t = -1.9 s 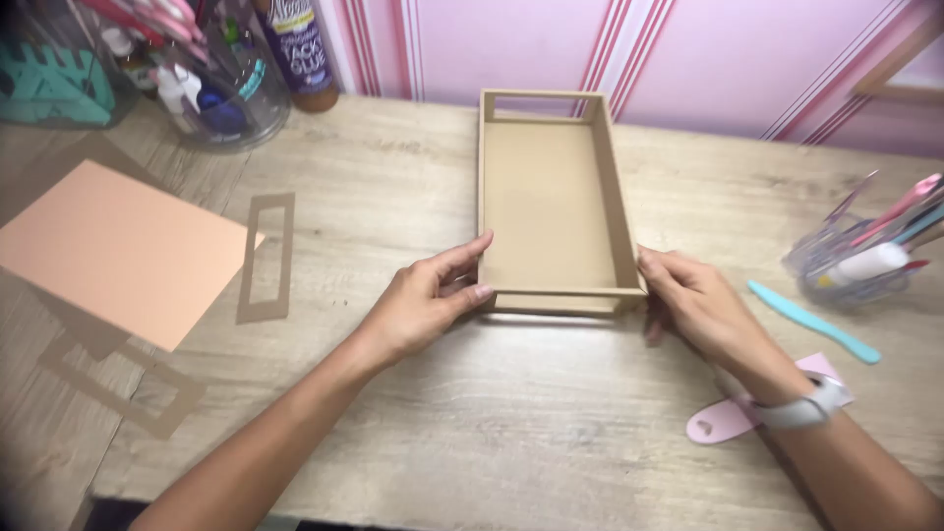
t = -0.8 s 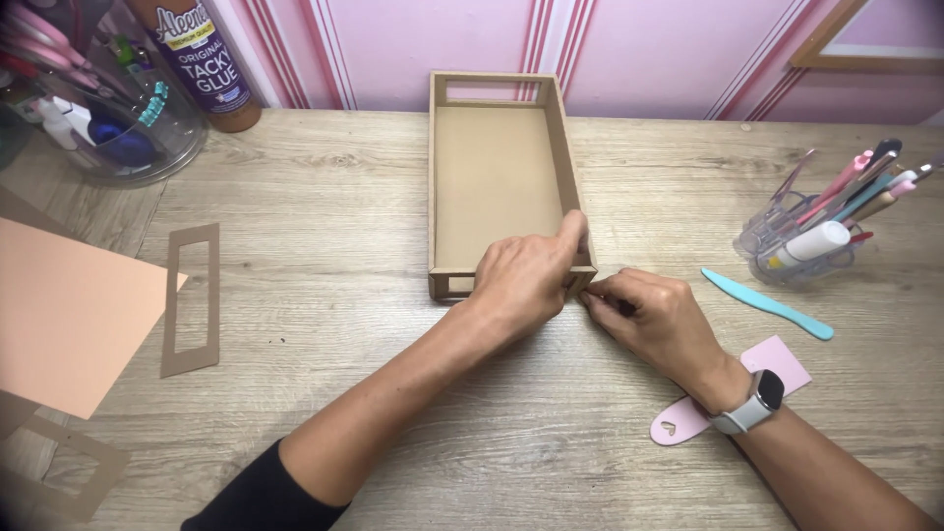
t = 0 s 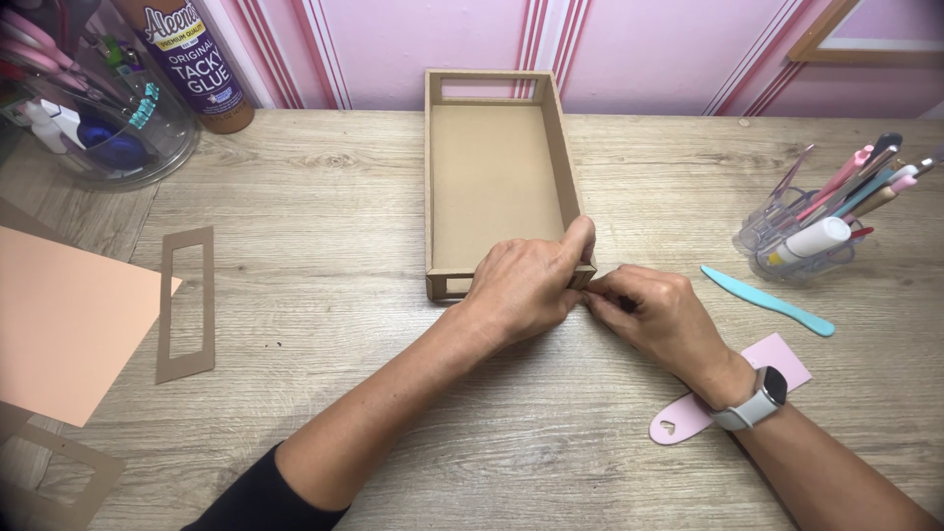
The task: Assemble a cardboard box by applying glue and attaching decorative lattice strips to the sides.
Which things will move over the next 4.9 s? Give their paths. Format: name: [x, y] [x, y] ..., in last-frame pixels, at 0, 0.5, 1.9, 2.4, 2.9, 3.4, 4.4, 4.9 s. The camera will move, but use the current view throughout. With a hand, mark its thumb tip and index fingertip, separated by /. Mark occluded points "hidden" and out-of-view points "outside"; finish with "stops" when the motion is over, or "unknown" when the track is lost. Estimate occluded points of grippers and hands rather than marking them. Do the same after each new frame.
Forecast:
left hand: [571, 299]/[578, 252] [587, 279]/[595, 260] [585, 279]/[594, 271] stops

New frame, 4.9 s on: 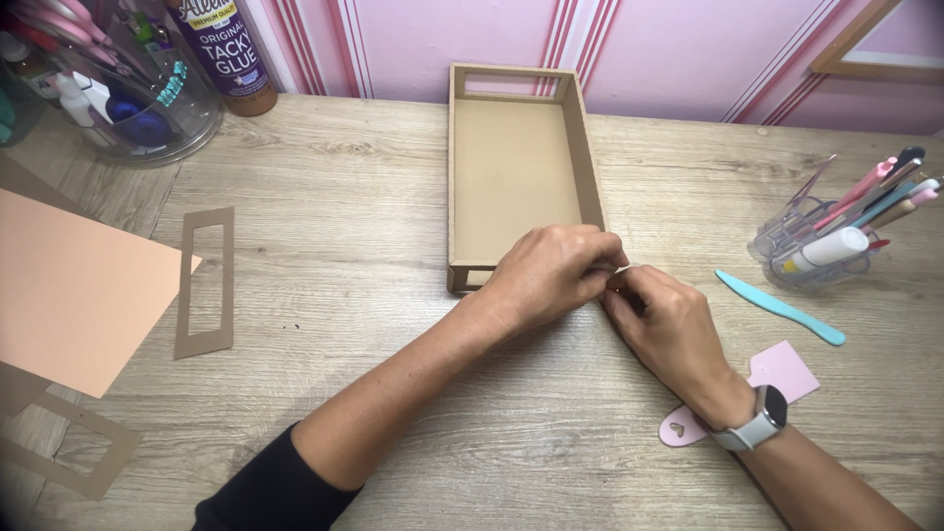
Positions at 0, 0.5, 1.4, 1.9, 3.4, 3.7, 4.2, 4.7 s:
brown cardboard box: [525, 178] [524, 179] [531, 184] [531, 184] [532, 182] [530, 183] [468, 185] [479, 192]
left hand: [603, 278]/[615, 268] [602, 277]/[614, 267] [538, 224]/[550, 174] [549, 314]/[563, 301] [563, 291]/[573, 294] [573, 300]/[580, 304] [535, 304]/[528, 297] [523, 319]/[519, 311]
right hand: [604, 293]/[608, 290] [605, 293]/[609, 291] [640, 286]/[633, 257] [623, 293]/[620, 282] [614, 304]/[609, 293] [612, 298]/[603, 283] [567, 308]/[551, 286] [547, 298]/[541, 289]

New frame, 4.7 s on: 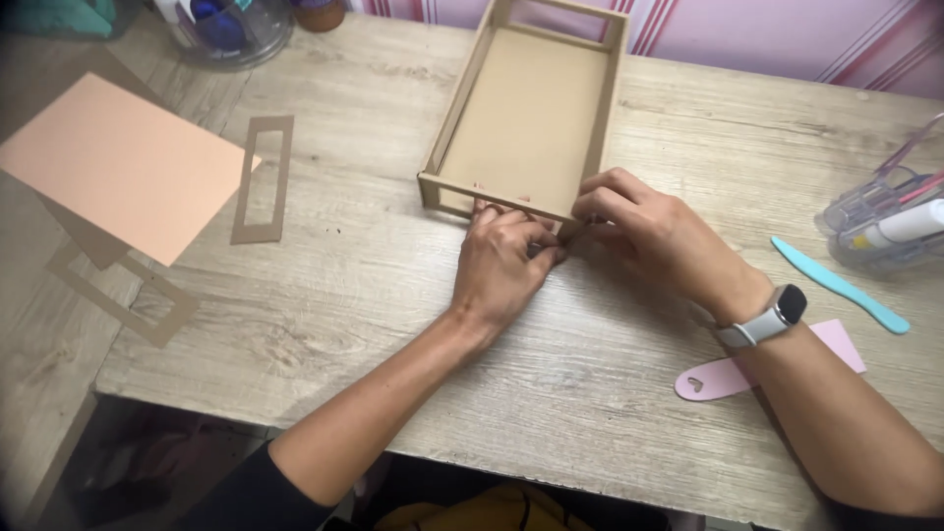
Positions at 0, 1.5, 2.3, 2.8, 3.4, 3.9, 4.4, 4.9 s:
brown cardboard box: [529, 112] [522, 130] [508, 141] [512, 140] [522, 138] [538, 134] [511, 125] [506, 117]
left hand: [556, 257]/[554, 248] [524, 250]/[552, 258] [516, 247]/[547, 249] [532, 247]/[549, 250] [541, 235]/[552, 233] [548, 240]/[548, 250] stops
right hand: [583, 232]/[577, 220] [570, 268]/[572, 251] [573, 268]/[576, 261] [577, 267]/[581, 265] [581, 264]/[586, 252] [586, 260]/[588, 251] [587, 254]/[582, 244] [581, 250]/[573, 239]

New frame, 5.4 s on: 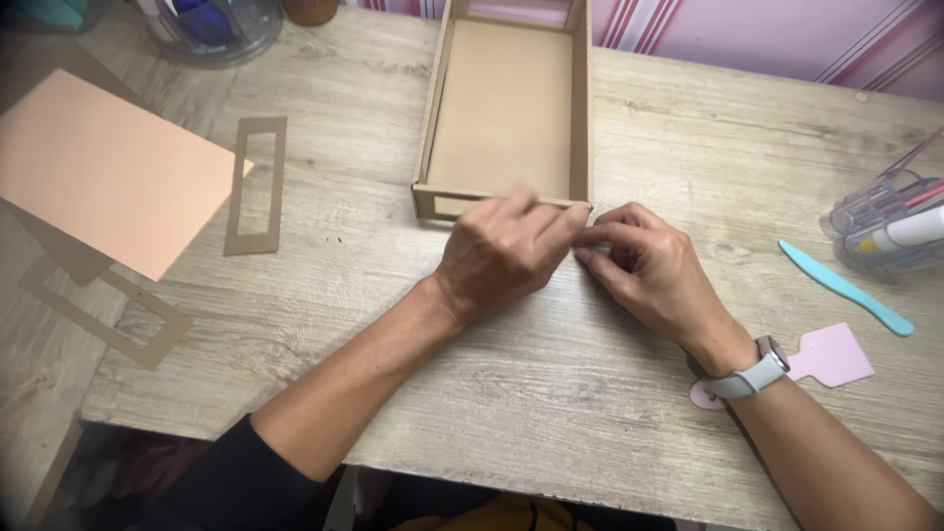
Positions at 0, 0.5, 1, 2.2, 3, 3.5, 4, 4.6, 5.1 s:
brown cardboard box: [506, 108] [545, 104] stops
left hand: [563, 222]/[581, 213] [614, 230]/[619, 219] [618, 228]/[632, 195] [622, 219]/[628, 210] [613, 223]/[623, 209] [616, 216]/[627, 205] [598, 226]/[638, 182] [598, 225]/[648, 178] [582, 220]/[635, 193]
right hand: [586, 255]/[577, 240] [616, 251]/[622, 243] [618, 228]/[626, 234] [620, 243]/[633, 241] [619, 236]/[625, 234] [618, 242]/[627, 238] [628, 229]/[630, 230] [632, 224]/[636, 226] [616, 236]/[629, 241]

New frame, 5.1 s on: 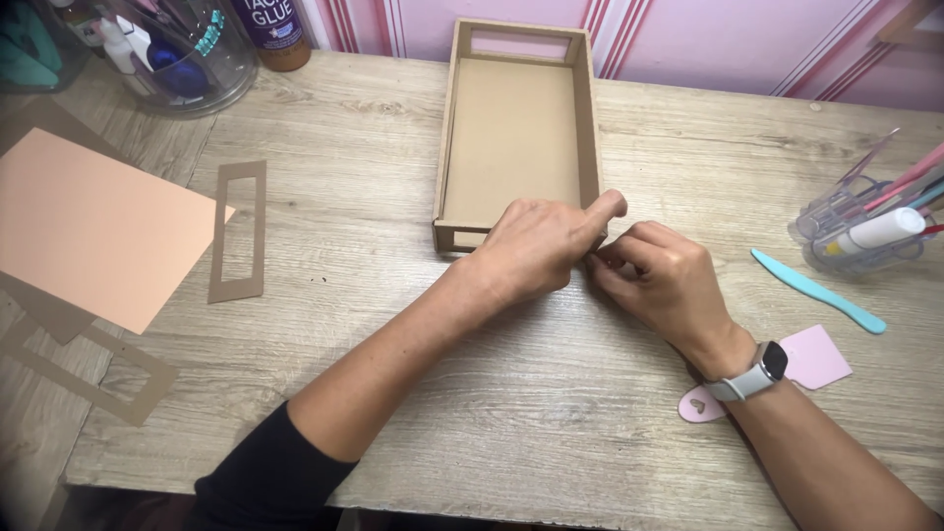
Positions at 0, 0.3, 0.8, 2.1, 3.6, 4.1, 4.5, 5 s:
left hand: [559, 247]/[606, 218] [553, 246]/[603, 216] [553, 246]/[608, 211] [572, 248]/[606, 209] [587, 245]/[608, 210] [582, 247]/[609, 211] [579, 249]/[609, 212] [573, 249]/[609, 213]
right hand: [593, 259]/[606, 263] [594, 266]/[601, 266] [595, 265]/[595, 259] [597, 266]/[609, 284] [600, 263]/[609, 263] [596, 263]/[610, 257] stops

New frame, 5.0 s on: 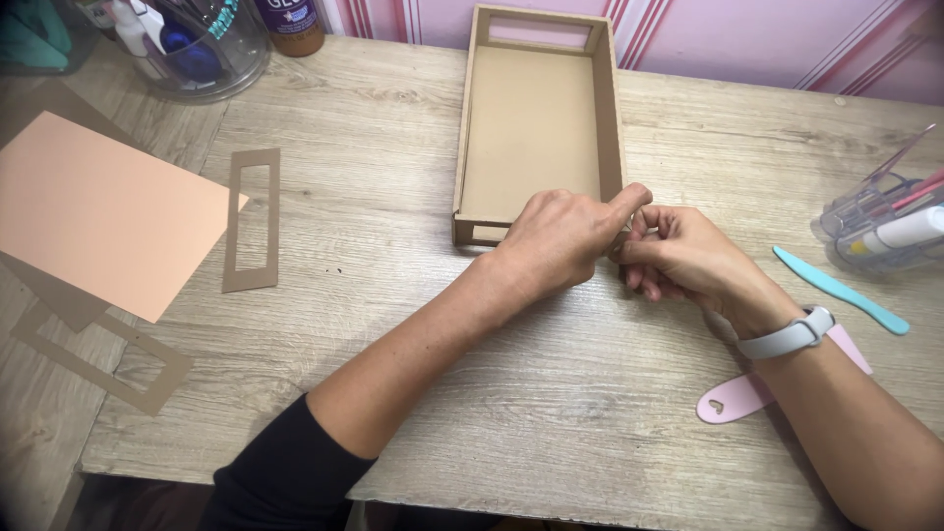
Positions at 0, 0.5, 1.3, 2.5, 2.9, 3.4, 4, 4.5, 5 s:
brown cardboard box: [540, 125] [541, 126] [541, 127] [536, 126] [532, 128] [539, 132] [526, 139] [504, 143] [506, 142]
small white glue bottle with yellow tip: [904, 230] [904, 230] [904, 230] [904, 230] [904, 230] [904, 230] [620, 255] [386, 277] [386, 274]
left hand: [593, 241]/[632, 205] [591, 242]/[629, 206] [586, 243]/[632, 207] [458, 242]/[473, 202] [457, 237]/[472, 197] [455, 243]/[479, 199] [451, 235]/[473, 206] stops
right hand: [615, 254]/[630, 246] [613, 255]/[626, 249] [619, 256]/[621, 252] [490, 226]/[485, 217] [492, 223]/[484, 215] [666, 219]/[681, 185] [645, 297]/[655, 270] [473, 297]/[489, 272] [467, 298]/[489, 275]

